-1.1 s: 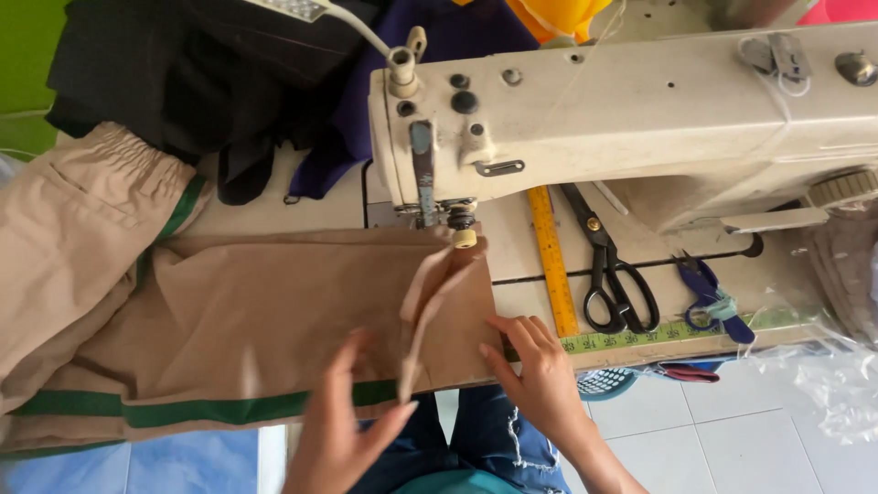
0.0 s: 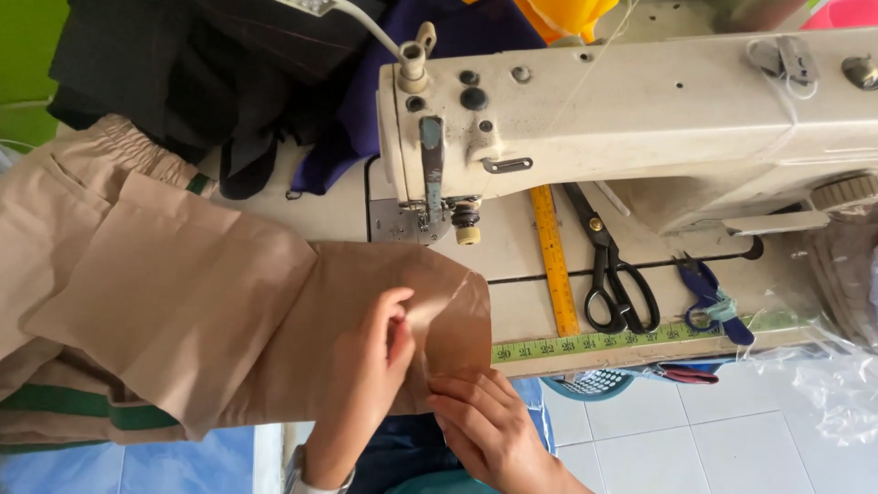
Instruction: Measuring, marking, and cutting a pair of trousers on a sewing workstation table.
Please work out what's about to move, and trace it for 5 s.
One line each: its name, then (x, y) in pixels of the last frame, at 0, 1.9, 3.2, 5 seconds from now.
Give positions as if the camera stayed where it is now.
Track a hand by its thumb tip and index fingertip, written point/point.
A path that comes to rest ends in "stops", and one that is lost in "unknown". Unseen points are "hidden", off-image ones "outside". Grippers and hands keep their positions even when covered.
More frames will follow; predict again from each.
beige trousers with green stripe: (226, 309) (44, 317) (235, 324) (196, 323)
right hand: (440, 417)/(430, 404) (202, 180)/(208, 154) (476, 373)/(490, 372) unknown

